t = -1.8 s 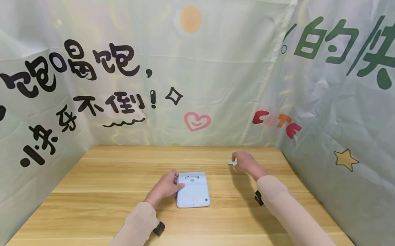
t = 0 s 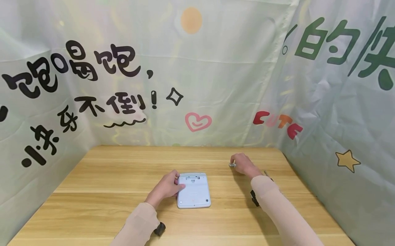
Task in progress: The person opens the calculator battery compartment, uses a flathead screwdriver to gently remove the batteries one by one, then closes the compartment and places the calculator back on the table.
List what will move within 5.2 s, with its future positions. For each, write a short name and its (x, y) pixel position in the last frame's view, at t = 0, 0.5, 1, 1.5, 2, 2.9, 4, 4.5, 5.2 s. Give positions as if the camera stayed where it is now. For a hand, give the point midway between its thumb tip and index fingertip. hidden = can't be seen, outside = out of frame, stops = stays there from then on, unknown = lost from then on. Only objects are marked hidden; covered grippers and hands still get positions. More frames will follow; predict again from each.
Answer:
small light blue battery cover: (233, 165) (233, 165) (233, 165) (230, 164) (224, 163) (215, 165) (203, 169) (199, 171) (195, 175)
right hand: (238, 166) (238, 167) (239, 167) (234, 166) (227, 165) (216, 167) (205, 171) (201, 174) (197, 178)

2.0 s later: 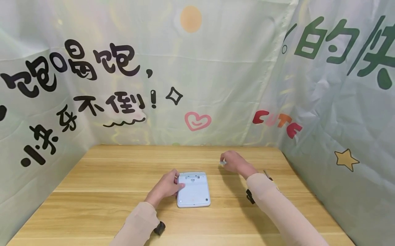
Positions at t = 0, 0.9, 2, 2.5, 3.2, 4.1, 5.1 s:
small light blue battery cover: (223, 163) (215, 164) (203, 168) (199, 170) (195, 174) (191, 176) (192, 176)
right hand: (226, 164) (216, 167) (205, 171) (201, 173) (196, 177) (193, 179) (194, 180)

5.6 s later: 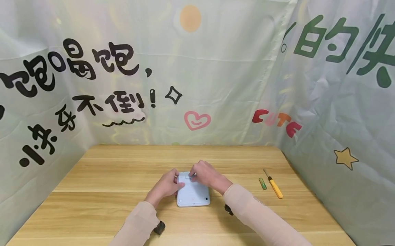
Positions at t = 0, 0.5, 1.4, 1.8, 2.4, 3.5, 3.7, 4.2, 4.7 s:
right hand: (193, 179) (193, 179) (194, 176) (194, 176) (194, 177) (202, 181) stops

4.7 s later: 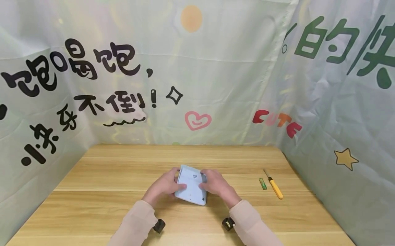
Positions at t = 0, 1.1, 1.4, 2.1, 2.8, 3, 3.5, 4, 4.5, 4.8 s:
left hand: (187, 179) (193, 173) (193, 174) (207, 183) (191, 175) (186, 173) (187, 174) (185, 173) (184, 177) (184, 178)
right hand: (203, 180) (201, 176) (202, 168) (204, 166) (206, 166) (205, 165) (205, 165) (205, 167) (205, 174) (205, 175)

